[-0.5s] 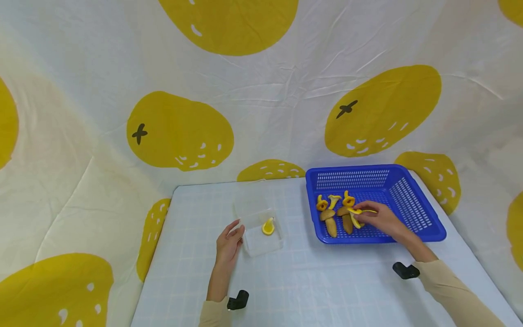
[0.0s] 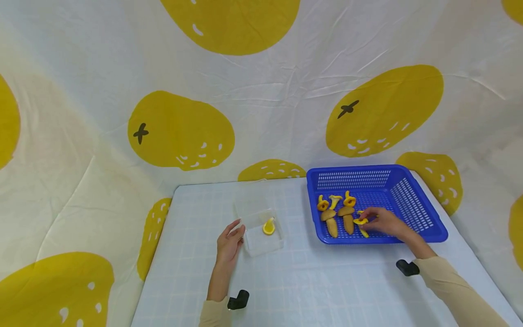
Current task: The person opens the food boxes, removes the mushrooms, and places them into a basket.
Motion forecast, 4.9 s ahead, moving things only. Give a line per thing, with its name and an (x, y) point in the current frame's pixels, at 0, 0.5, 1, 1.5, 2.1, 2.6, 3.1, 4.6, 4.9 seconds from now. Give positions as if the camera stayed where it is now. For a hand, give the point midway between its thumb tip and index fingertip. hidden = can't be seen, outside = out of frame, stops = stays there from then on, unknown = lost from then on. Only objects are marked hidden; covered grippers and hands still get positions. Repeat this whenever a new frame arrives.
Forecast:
right hand: (361, 226) (360, 227) (344, 213) (324, 208) (296, 208) (275, 215) (262, 224) (266, 232) (263, 233)

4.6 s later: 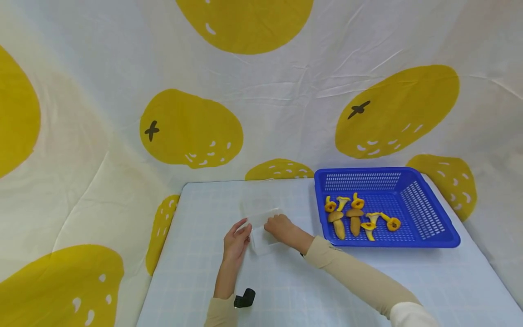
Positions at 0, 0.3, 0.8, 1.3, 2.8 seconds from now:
yellow chanterelle mushroom: hidden (272, 233) (273, 230) (283, 218) hidden
right hand: (272, 232) (270, 233) (270, 233) (282, 219) unknown

